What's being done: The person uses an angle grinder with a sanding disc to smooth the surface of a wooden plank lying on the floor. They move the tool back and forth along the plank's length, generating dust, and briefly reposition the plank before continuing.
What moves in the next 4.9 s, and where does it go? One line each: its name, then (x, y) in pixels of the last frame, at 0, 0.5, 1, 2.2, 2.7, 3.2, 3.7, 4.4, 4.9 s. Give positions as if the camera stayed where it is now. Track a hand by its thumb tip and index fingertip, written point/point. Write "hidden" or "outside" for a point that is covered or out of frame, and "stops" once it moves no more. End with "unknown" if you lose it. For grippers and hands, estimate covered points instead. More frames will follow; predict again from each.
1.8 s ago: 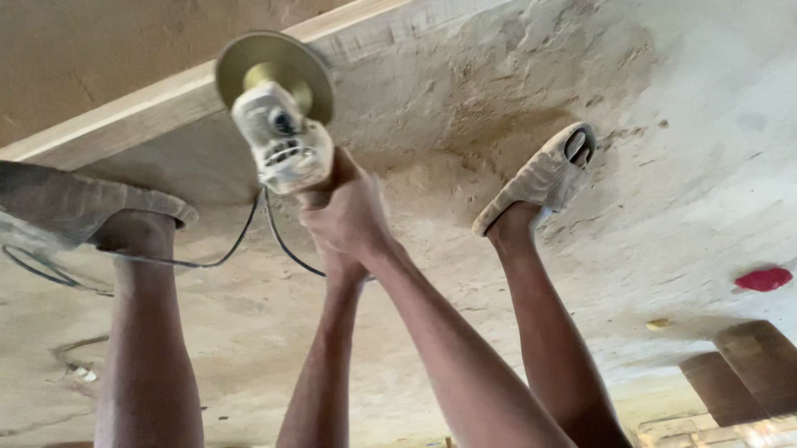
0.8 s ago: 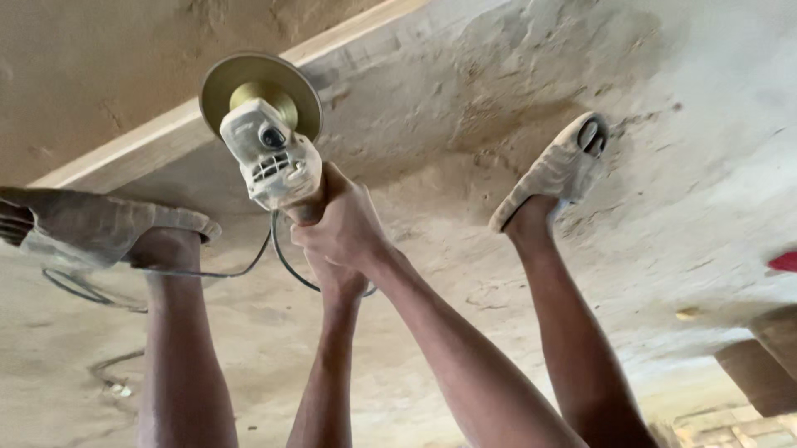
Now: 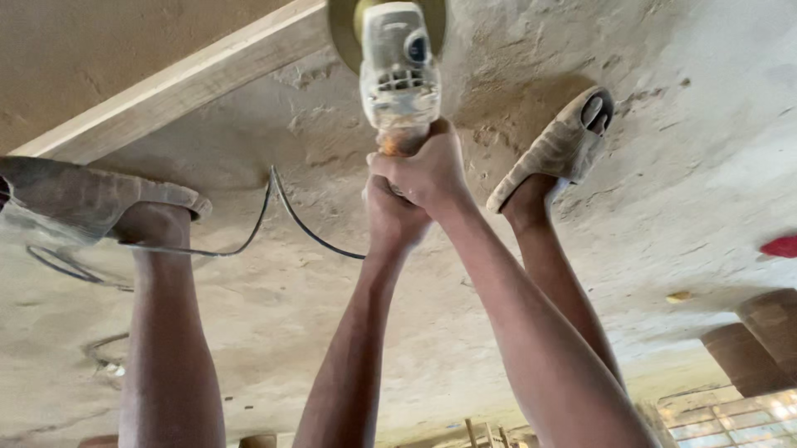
angle grinder with sanding disc: (401, 90) (369, 103) (284, 150) (194, 180) (353, 117) (674, 1) (223, 162) (523, 27) (495, 74)
left hand: (446, 183)/(425, 161) (425, 195)/(399, 170) (390, 203)/(356, 186) (300, 229)/(256, 216) (419, 193)/(384, 169) (653, 128)/(599, 63) (322, 217)/(293, 202) (544, 133)/(489, 88) (494, 177)/(442, 113)
right hand: (375, 159)/(383, 132) (342, 173)/(347, 137) (300, 201)/(306, 158) (213, 224)/(217, 176) (347, 174)/(358, 124) (588, 76)/(595, 64) (232, 212)/(245, 166) (473, 104)/(485, 83) (428, 138)/(441, 115)

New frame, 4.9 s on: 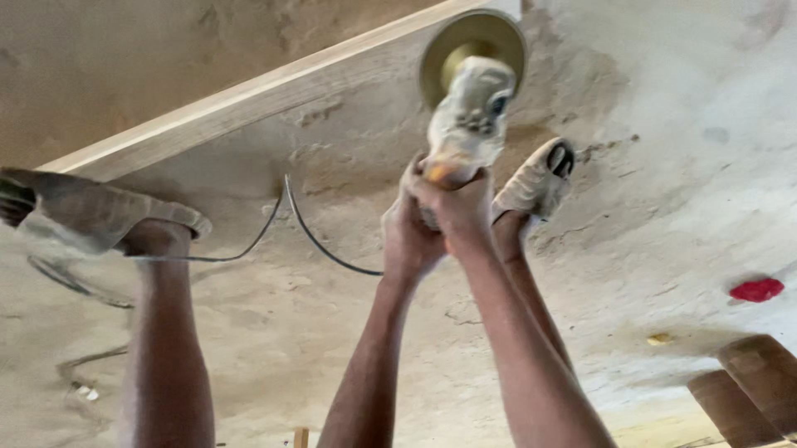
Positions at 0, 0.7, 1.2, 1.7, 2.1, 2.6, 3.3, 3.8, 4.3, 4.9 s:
angle grinder with sanding disc: (468, 128) (311, 153) (627, 61) (263, 183) (316, 128) (603, 63) (433, 120) (563, 126) (205, 203) (321, 157)
left hand: (468, 213)/(425, 157) (366, 211)/(340, 192) (602, 163)/(563, 112) (339, 245)/(301, 215) (362, 202)/(338, 173) (578, 163)/(542, 114) (475, 187)/(447, 161) (537, 203)/(508, 144) (303, 249)/(270, 231) (381, 218)/(358, 198)
right hand: (412, 178)/(424, 159) (310, 202)/(327, 163) (552, 107)/(559, 102) (268, 229)/(280, 175) (307, 189)/(324, 149) (531, 113)/(532, 112) (420, 172)/(434, 131) (497, 157)/(510, 147) (221, 241)/(235, 215) (320, 204)/(333, 164)

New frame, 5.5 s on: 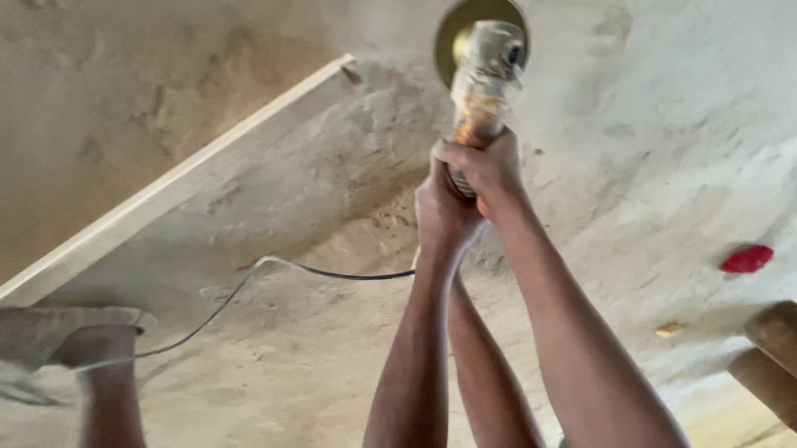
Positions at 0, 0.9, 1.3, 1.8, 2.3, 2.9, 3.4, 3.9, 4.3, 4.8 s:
angle grinder with sanding disc: (486, 85) (245, 222) (498, 73) (214, 249) (172, 283) (429, 103) (338, 205) (85, 322) (150, 295) (362, 136)
left hand: (497, 179)/(456, 145) (309, 259)/(297, 250) (499, 169)/(448, 121) (287, 283)/(270, 274) (258, 307)/(234, 298) (466, 183)/(427, 160) (367, 280)/(334, 241) (196, 331)/(176, 322) (233, 313)/(217, 303) (419, 203)/(384, 190)
right hand: (442, 145)/(452, 131) (243, 273)/(246, 209) (448, 133)/(455, 118) (208, 299)/(203, 249) (168, 320)/(173, 286) (403, 164)/(411, 144) (316, 259)/(329, 233) (66, 363)/(72, 326) (138, 336)/(144, 302) (350, 190)/(363, 154)

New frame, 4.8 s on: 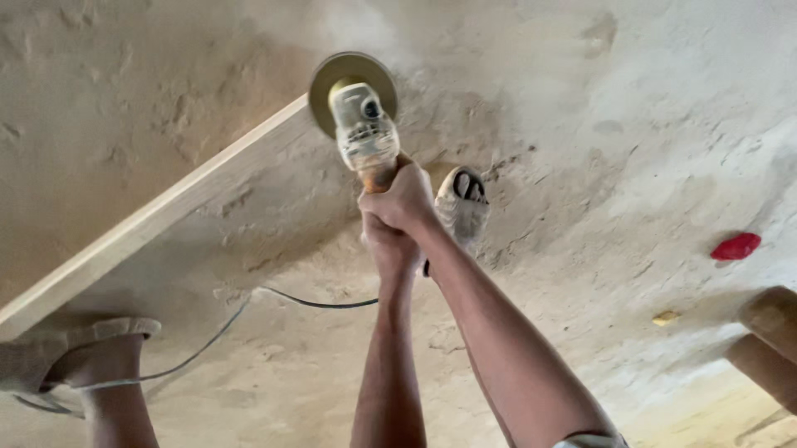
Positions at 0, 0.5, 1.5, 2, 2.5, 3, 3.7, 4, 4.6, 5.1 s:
angle grinder with sanding disc: (367, 141) (490, 139) (413, 101) (411, 104) (409, 100) (405, 102) (416, 108) (406, 98) (464, 149) (464, 153)
left hand: (423, 202)/(389, 191) (500, 214)/(455, 170) (471, 166)/(435, 153) (471, 173)/(440, 152) (468, 175)/(438, 154) (467, 176)/(445, 154) (471, 183)/(447, 161) (469, 173)/(445, 156) (488, 234)/(455, 201) (465, 239)/(426, 190)
right hand: (358, 192)/(368, 157) (448, 188)/(457, 173) (412, 160)/(425, 112) (411, 166)/(425, 124) (405, 163)/(425, 124) (401, 161)/(421, 125) (406, 168)/(430, 128) (404, 162)/(423, 123) (436, 207)/(449, 189) (424, 208)/(428, 196)

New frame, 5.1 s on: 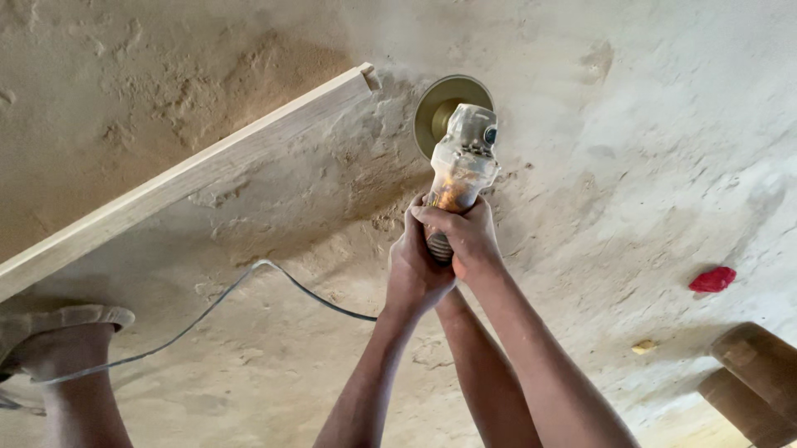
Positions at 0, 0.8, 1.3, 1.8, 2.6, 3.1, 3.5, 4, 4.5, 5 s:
angle grinder with sanding disc: (464, 162) (445, 174) (437, 265) (391, 255) (325, 268) (366, 255) (373, 256) (361, 253) (176, 259) (39, 257)
long pale wooden plank: (177, 182) (177, 182) (117, 206) (61, 179) (97, 177) (100, 176) (85, 159) (127, 172) stops
left hand: (460, 247)/(424, 196) (452, 265)/(416, 216) (254, 220)/(141, 195) (186, 225)/(111, 172) (152, 228)/(70, 167) (93, 212)/(99, 181) (78, 180)/(70, 144) (94, 180)/(43, 146) (199, 378)/(144, 299) (114, 326)/(53, 288)
right hand: (421, 213)/(425, 202) (406, 224)/(412, 213) (381, 318)/(393, 292) (341, 313)/(353, 296) (290, 327)/(302, 292) (321, 315)/(336, 281) (327, 313)/(342, 285) (316, 314)/(328, 292) (158, 330)/(178, 300) (15, 331)/(46, 286)

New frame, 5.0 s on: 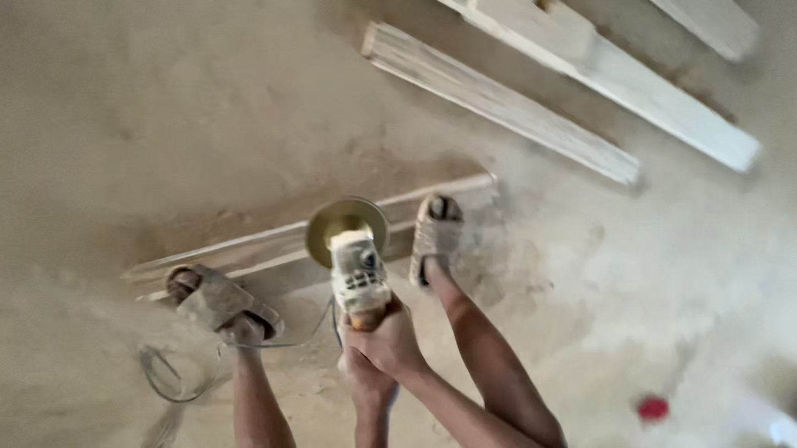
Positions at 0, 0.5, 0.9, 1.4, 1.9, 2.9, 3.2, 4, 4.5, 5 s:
angle grinder with sanding disc: (360, 285) (340, 288) (162, 329) (255, 287) (302, 290) (282, 304) (321, 293) (234, 321) (292, 315) (176, 315)
left hand: (398, 331)/(348, 303) (363, 357)/(304, 317) (220, 362)/(192, 354) (281, 328)/(252, 313) (314, 340)/(278, 310) (302, 339)/(277, 322) (319, 342)/(295, 314) (274, 355)/(258, 344) (306, 362)/(273, 336) (238, 347)/(205, 333)
right hand: (344, 322)/(355, 301) (313, 327)/(324, 312) (160, 370)/(172, 339) (243, 318)/(248, 311) (284, 320)/(290, 311) (267, 332)/(273, 325) (296, 318)/(302, 310) (224, 357)/(232, 328) (271, 345)/(277, 334) (176, 351)/(186, 319)

